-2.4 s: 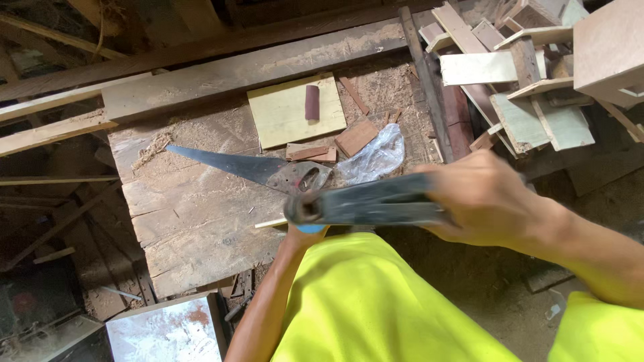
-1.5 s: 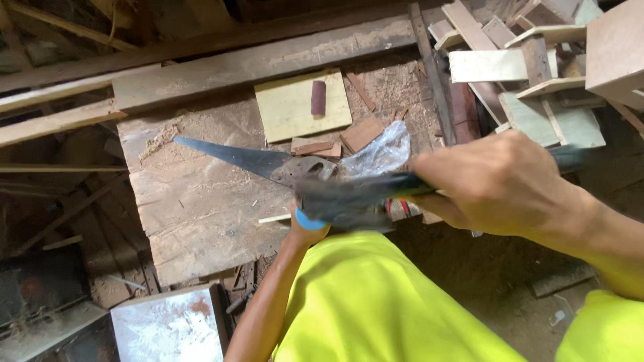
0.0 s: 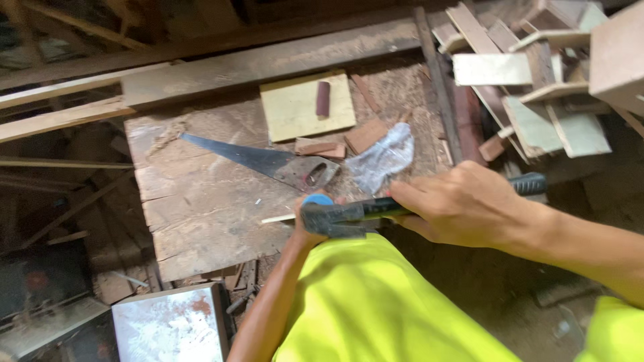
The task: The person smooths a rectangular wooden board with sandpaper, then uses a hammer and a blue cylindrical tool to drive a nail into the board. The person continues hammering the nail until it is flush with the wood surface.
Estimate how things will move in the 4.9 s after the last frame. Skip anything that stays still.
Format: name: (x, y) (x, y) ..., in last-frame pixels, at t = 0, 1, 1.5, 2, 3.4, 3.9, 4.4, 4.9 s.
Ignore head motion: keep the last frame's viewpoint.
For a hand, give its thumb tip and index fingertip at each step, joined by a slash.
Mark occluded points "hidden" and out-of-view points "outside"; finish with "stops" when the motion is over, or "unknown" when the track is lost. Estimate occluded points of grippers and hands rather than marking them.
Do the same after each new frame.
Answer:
claw hammer with black grip: (387, 207) (386, 198) (380, 195) (384, 198) (386, 205) (399, 179) (372, 157) (349, 189)
chisel with blue-capped handle: (317, 206) (320, 252) (327, 280) (329, 275) (352, 293) (331, 275) (300, 301) (341, 204)
notched rectangular plywood board: (284, 218) (284, 218) (284, 218) (284, 218) (284, 218) (284, 218) (284, 218) (339, 212)
left hand: (343, 208)/(338, 202) (339, 200)/(335, 204) (335, 204)/(331, 198) (339, 204)/(337, 194) (336, 202)/(332, 189) (342, 198)/(337, 201) (348, 207)/(332, 215) (313, 218)/(300, 211)
right hand: (398, 210)/(403, 189) (397, 201)/(408, 183) (401, 203)/(419, 191) (408, 198)/(416, 182) (405, 213)/(417, 193) (401, 208)/(410, 191) (371, 199)/(391, 190) (363, 208)/(370, 198)

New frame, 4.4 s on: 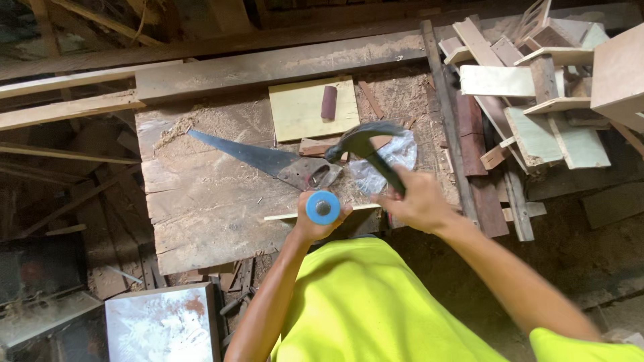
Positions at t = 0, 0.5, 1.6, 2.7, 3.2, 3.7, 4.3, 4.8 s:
claw hammer with black grip: (377, 159) (352, 192) (390, 136) (384, 214) (374, 187) (386, 204) (388, 176) (386, 179)
chisel with blue-capped handle: (323, 208) (350, 179) (308, 206) (308, 206) (327, 214) (321, 198) (328, 208) (331, 216)
notched rectangular plywood board: (347, 216) (346, 210) (336, 214) (329, 227) (346, 213) stops
left hand: (351, 207)/(334, 214) (315, 219)/(303, 212) (309, 213)/(304, 211) (304, 215)/(297, 216) (338, 224)/(331, 194) (345, 199)/(333, 198) (346, 197)/(340, 191) (348, 198)/(339, 186)
right hand: (374, 199)/(394, 192) (365, 211)/(372, 201) (407, 179)/(418, 172) (422, 237)/(417, 205) (398, 215)/(406, 194) (425, 205)/(422, 189) (419, 190)/(419, 179) (416, 195)/(414, 183)

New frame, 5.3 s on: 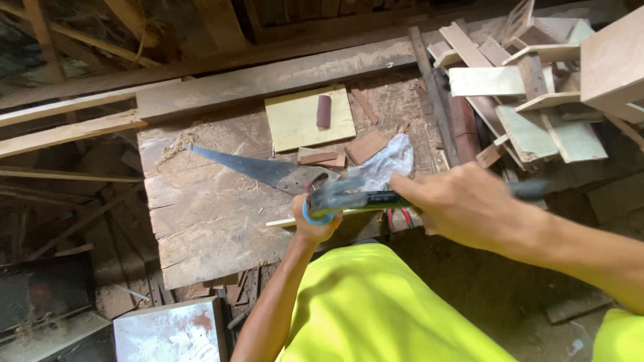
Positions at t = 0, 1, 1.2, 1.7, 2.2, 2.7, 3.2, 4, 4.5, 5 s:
claw hammer with black grip: (377, 199) (371, 167) (370, 169) (389, 178) stops
chisel with blue-capped handle: (316, 212) (318, 194) (301, 189) (304, 173) (295, 169) (289, 172) (281, 176) (216, 210) (233, 189) (237, 180)
notched rectangular plywood board: (344, 221) (344, 221) (344, 221) (337, 201) (336, 202) (336, 201) (338, 201) (330, 201) (313, 195) (314, 198)
left hand: (342, 204)/(338, 198) (333, 198)/(326, 208) (321, 197)/(317, 202) (311, 204)/(308, 206) (291, 204)/(292, 208) (271, 202)/(278, 206) (254, 200)/(264, 203) (165, 228)/(191, 225) (191, 197)/(212, 202) (253, 186)/(251, 195)
right hand: (419, 197)/(405, 180) (374, 177)/(388, 184) (379, 176)/(387, 178) (350, 213)/(349, 207) (349, 210)/(350, 207) (352, 208)/(351, 207) (354, 206)/(353, 207) (360, 208)/(354, 210) (344, 204)/(347, 199) (329, 196)/(335, 183)

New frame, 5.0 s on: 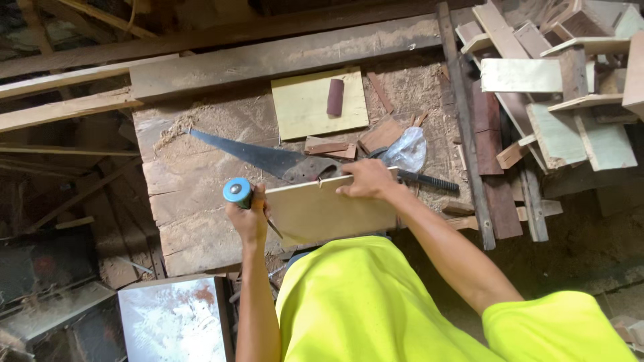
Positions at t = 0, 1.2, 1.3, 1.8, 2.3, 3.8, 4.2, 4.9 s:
chisel with blue-capped handle: (248, 203) (353, 205) (352, 211) (341, 224) (340, 236) (332, 243) (334, 244) (336, 235)
notched rectangular plywood board: (327, 208) (331, 205) (331, 207) (330, 212) (330, 221) (334, 218) (333, 224) (338, 235)
left hand: (259, 184)/(257, 192) (301, 190)/(290, 181) (298, 194)/(290, 186) (303, 191)/(292, 194) (299, 205)/(288, 202) (301, 207)/(291, 208) (302, 218)/(291, 213) (310, 222)/(298, 209)
right hand: (339, 192)/(345, 177) (357, 230)/(350, 197) (371, 240)/(354, 203) (344, 231)/(344, 230) (342, 244)/(339, 241) (335, 251)/(336, 249) (337, 251)/(341, 258) (339, 249)/(340, 227)

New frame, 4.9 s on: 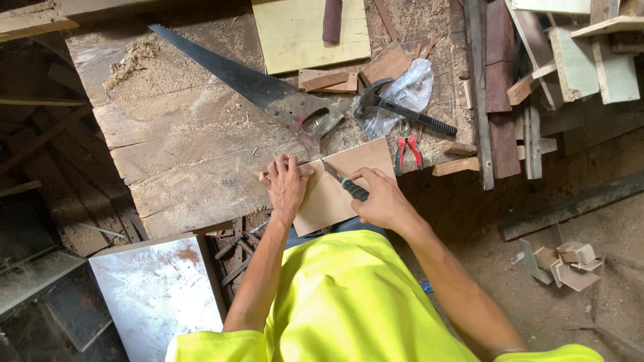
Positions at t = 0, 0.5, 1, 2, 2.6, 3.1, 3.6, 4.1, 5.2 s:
claw hammer with black grip: (399, 111) (399, 111) (400, 110) (425, 219) (427, 217) (414, 199) (405, 198) (416, 206) (465, 161)
chisel with blue-capped handle: (350, 185) (339, 149) (347, 180) (348, 174) (348, 167) (354, 167) (357, 170) (354, 174) (360, 179)
left hand: (309, 173)/(295, 160) (361, 177)/(342, 150) (366, 168)/(352, 172) (361, 164)/(351, 168) (358, 166)/(350, 163) (362, 166)/(355, 161) (366, 170)/(356, 164) (365, 171)/(355, 167) (373, 176)/(363, 173)
right hand: (355, 199)/(354, 176) (336, 153)/(344, 146) (399, 123)/(408, 104) (415, 213)/(422, 203) (416, 212)/(424, 202) (427, 204)/(428, 197) (426, 210)/(424, 203) (428, 214)/(424, 199) (447, 192)/(452, 183)

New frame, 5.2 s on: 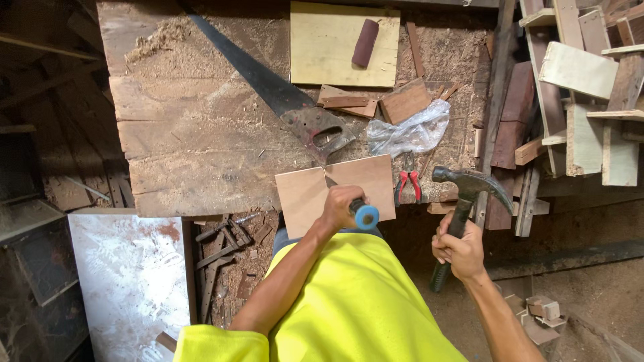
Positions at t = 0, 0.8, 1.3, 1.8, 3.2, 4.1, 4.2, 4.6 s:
claw hammer with black grip: (461, 213) (452, 212) (453, 213) (447, 214) (446, 226) (397, 221) (415, 222) (436, 242)
chisel with blue-capped handle: (357, 208) (363, 188) (367, 187) (355, 184) (358, 197) (352, 190) stops
left hand: (371, 208)/(362, 203) (368, 189)/(359, 185) (369, 183)/(360, 178) (364, 190)/(359, 185) (366, 197)/(356, 194) (360, 188)/(349, 188) stops
right hand: (437, 240)/(444, 233) (431, 238)/(437, 231) (433, 242)/(439, 234) (428, 240)/(434, 233) (427, 253)/(434, 245) (411, 246)/(416, 247) (407, 244)/(413, 237) (408, 245)/(410, 227)

